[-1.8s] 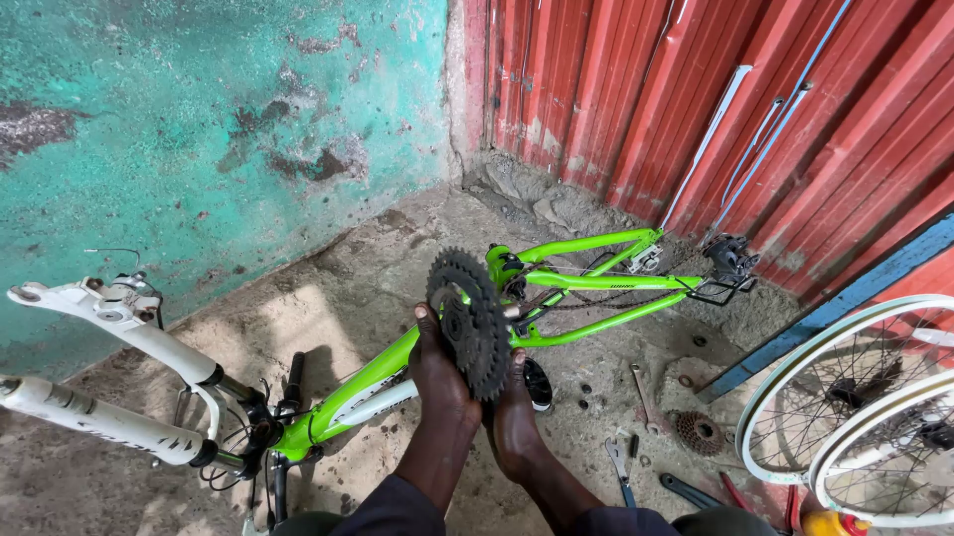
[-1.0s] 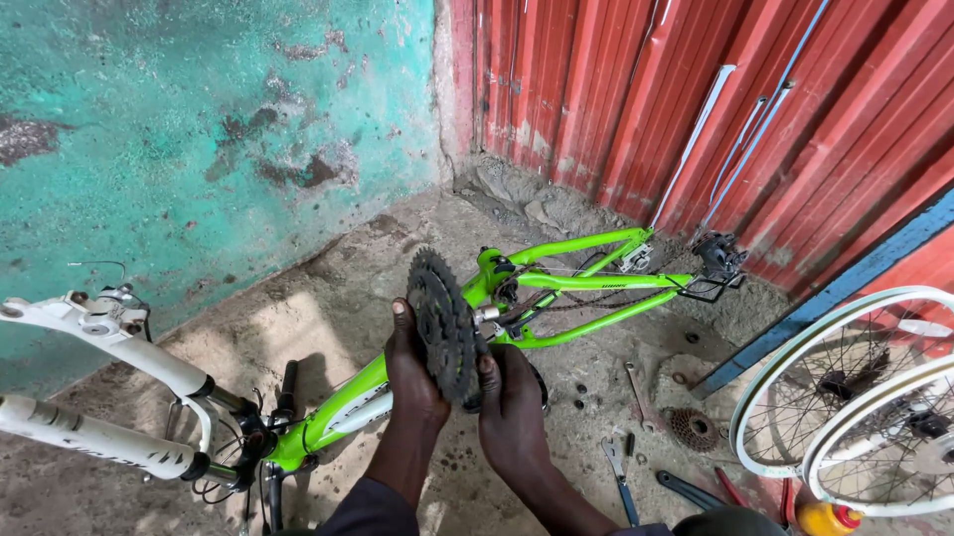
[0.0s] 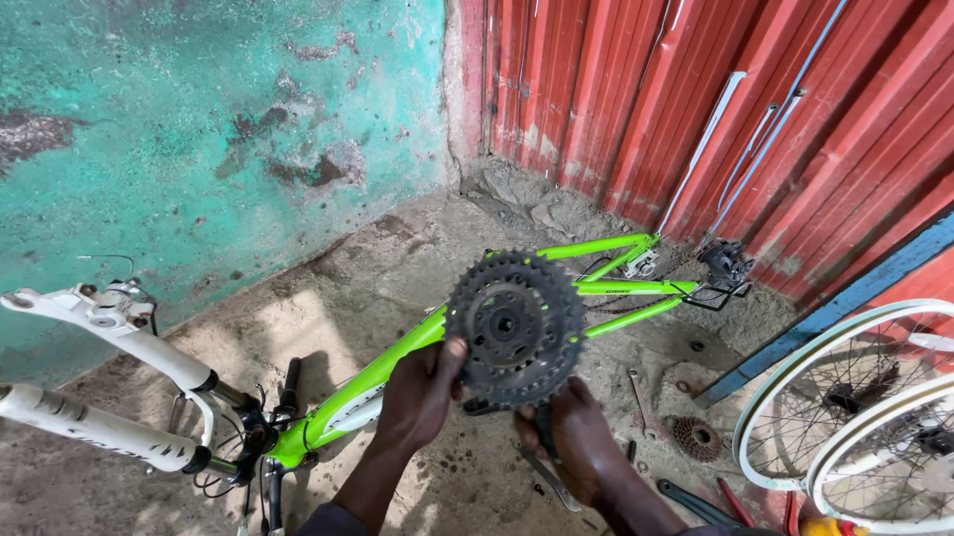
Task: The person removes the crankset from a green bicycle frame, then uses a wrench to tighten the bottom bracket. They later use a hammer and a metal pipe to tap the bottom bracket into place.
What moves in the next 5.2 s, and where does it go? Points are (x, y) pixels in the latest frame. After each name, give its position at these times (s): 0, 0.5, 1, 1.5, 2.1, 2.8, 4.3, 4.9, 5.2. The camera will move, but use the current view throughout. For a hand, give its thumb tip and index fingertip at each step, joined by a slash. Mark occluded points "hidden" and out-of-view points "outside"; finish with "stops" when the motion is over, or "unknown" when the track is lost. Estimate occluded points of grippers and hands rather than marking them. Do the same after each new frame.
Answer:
black crankset with chainrings: (511, 328) (477, 352) (470, 351) (447, 341) (451, 341) (451, 360) (450, 363) (473, 355) (462, 360)
crank puller with black handle: (543, 424) (524, 384) (508, 350) (489, 336) (490, 338) (500, 343) (478, 378) (507, 364) (504, 361)
left hand: (457, 342)/(460, 392) (433, 325)/(458, 331) (436, 328)/(459, 325) (417, 317)/(452, 339) (419, 322)/(458, 328) (412, 323)/(434, 322) (466, 350)/(492, 365) (449, 339)/(479, 345) (463, 344)/(498, 356)
right hand: (541, 376)/(524, 386) (510, 380)/(475, 403) (509, 386)/(484, 378) (492, 371)/(473, 373) (497, 370)/(492, 368) (498, 387)/(474, 369) (480, 442)/(488, 398) (507, 406)/(510, 376) (502, 411)/(506, 375)

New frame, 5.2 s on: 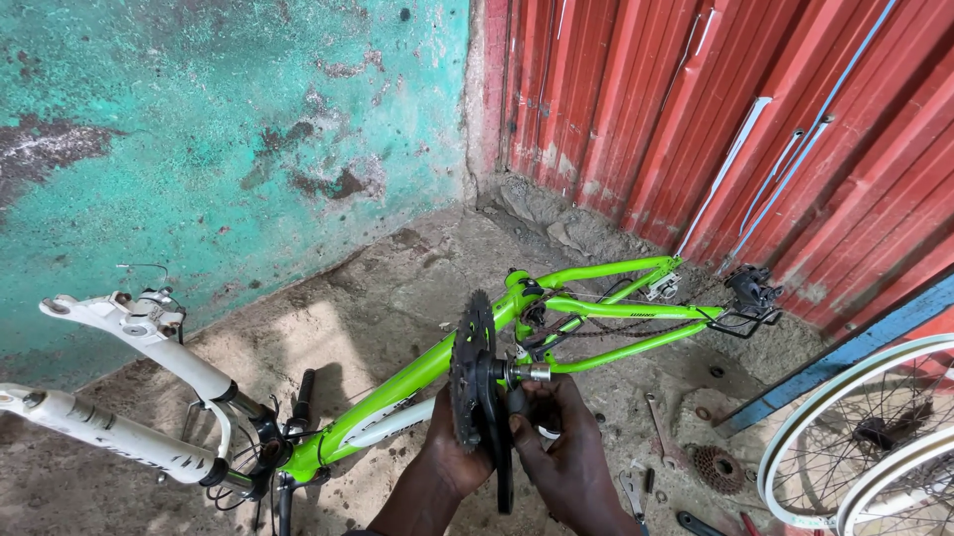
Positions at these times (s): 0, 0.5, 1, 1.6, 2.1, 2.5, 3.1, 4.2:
black crankset with chainrings: (479, 375) (501, 404) (490, 389) (458, 364) (495, 395) (521, 419) (494, 385) (500, 393)
crank puller with black handle: (522, 378) (552, 392) (521, 419) (502, 365) (556, 378) (554, 402) (540, 387) (544, 401)
left hand: (480, 359)/(515, 373) (495, 372)/(546, 402) (474, 384)/(521, 403) (468, 463)/(507, 479) (506, 398)/(548, 409) (513, 393)/(558, 416) (480, 377)/(504, 381) (494, 387)/(532, 397)
right hand: (518, 429)/(523, 393) (562, 390)/(564, 361) (556, 390)/(565, 391) (508, 425)/(511, 389) (574, 376)/(595, 347) (579, 371)/(563, 370) (523, 420)/(528, 392) (530, 407)/(542, 362)

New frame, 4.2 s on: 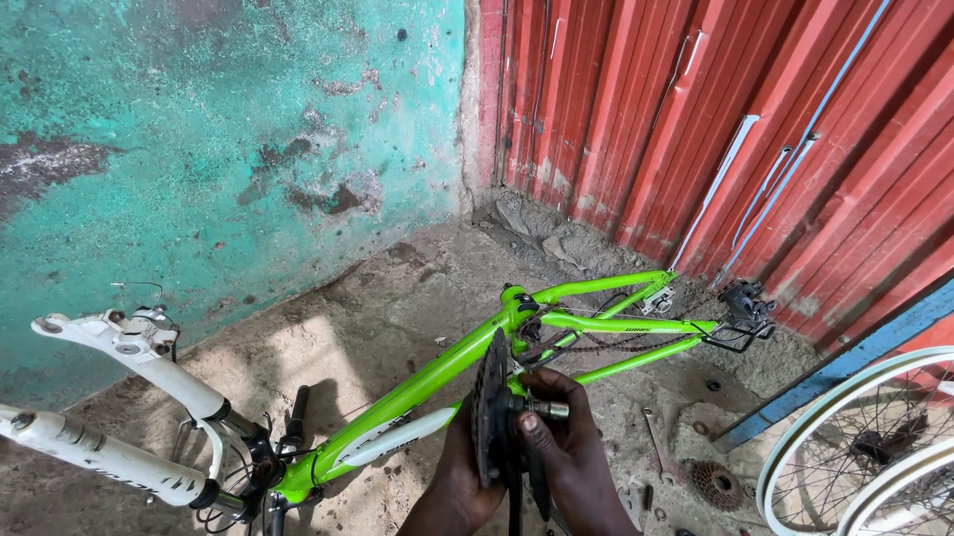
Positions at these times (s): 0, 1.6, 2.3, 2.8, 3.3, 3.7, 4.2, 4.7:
black crankset with chainrings: (493, 409) hidden hidden (499, 423) (486, 417) (464, 413) (514, 418) (542, 419)
crank puller with black handle: (537, 417) (528, 396) (513, 385) (539, 396) (585, 428) (642, 420) (670, 506) (670, 506)
right hand: (523, 423)/(535, 379) (529, 425)/(524, 381) (516, 428)/(508, 389) (563, 401)/(563, 394) (582, 398)/(580, 403) (610, 439)/(626, 434) (528, 443)/(527, 434) (577, 415)/(559, 424)

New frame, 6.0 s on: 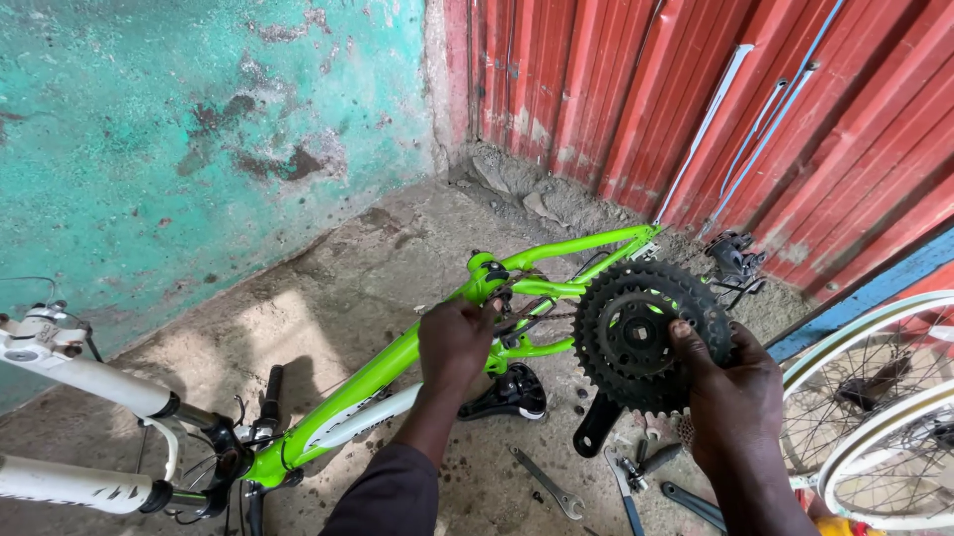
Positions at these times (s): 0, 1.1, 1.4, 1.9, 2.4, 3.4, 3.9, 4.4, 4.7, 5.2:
black crankset with chainrings: (647, 337) (654, 349) (661, 348) (670, 343) (666, 346) (626, 482) (576, 490) (539, 496) (556, 458) (562, 441)
crank puller with black handle: (648, 465) (648, 465) (648, 465) (648, 465) (648, 465) (648, 465) (648, 465) (663, 484) outside outside
bicycle chain: (540, 307) (553, 299) (552, 299) (554, 297) (549, 297) (561, 297) stops
left hand: (494, 308)/(480, 327) (502, 301)/(510, 323) (485, 299)/(502, 307) (478, 298)/(501, 297) (489, 327)/(496, 329) (563, 526)/(563, 522) unknown
right hand: (683, 331)/(682, 323) (673, 339)/(687, 344) (672, 333)/(697, 351) (684, 329)/(709, 344) (680, 330)/(703, 346) (654, 475)/(649, 469) (609, 492)/(615, 457) outside/(650, 525) outside outside

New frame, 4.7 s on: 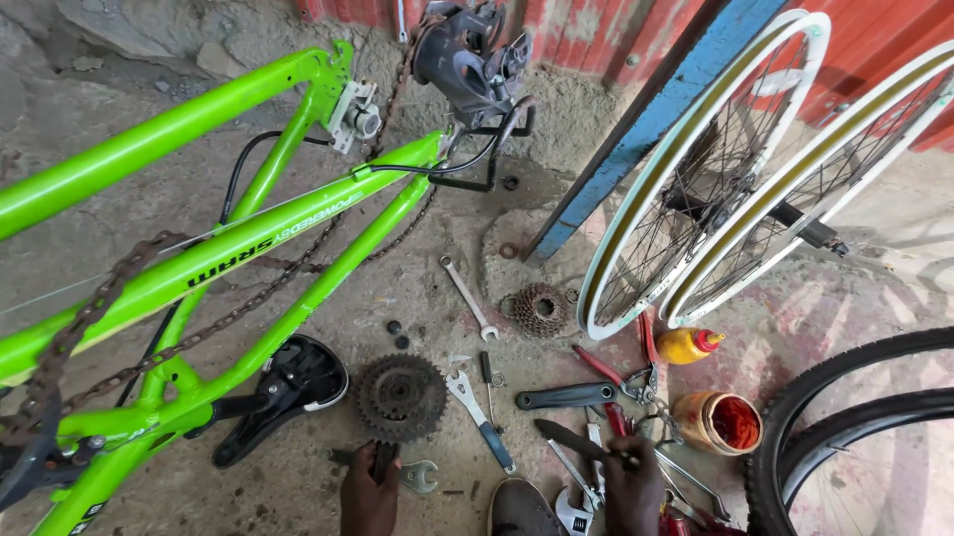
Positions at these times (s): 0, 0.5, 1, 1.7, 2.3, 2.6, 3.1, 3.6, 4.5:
crank puller with black handle: (584, 445) (554, 437) outside outside outside outside (230, 514) (228, 525) outside
left hand: (398, 467)/(375, 448) (512, 483)/(503, 443) outside outside outside outside outside outside outside
right hand: (609, 460)/(616, 448) (582, 443)/(581, 434) outside outside outside outside outside/(292, 494) outside outside

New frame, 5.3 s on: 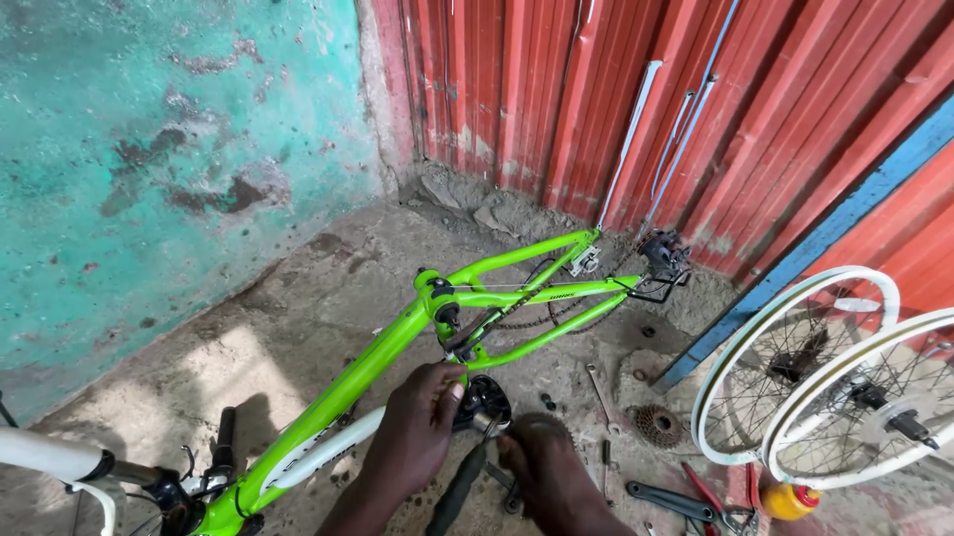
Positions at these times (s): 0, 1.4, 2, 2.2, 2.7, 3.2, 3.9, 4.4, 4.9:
crank puller with black handle: (474, 459) (493, 430) (498, 433) (538, 381) (497, 412) (489, 426) (496, 417) stops
left hand: (457, 394)/(463, 374) (442, 314)/(462, 318) (482, 368)/(504, 407) (417, 312)/(470, 326) (436, 341)/(444, 352) (495, 392)/(507, 409) (505, 413)/(501, 408) (504, 417)/(497, 406) (483, 379)/(483, 391)
right hand: (503, 444)/(514, 462) (502, 422)/(500, 456) (525, 404)/(537, 424) (526, 421)/(532, 430) (524, 404)/(529, 421) (515, 417)/(520, 428) (515, 424)/(517, 405) (521, 428)/(523, 399) (518, 427)/(524, 386)

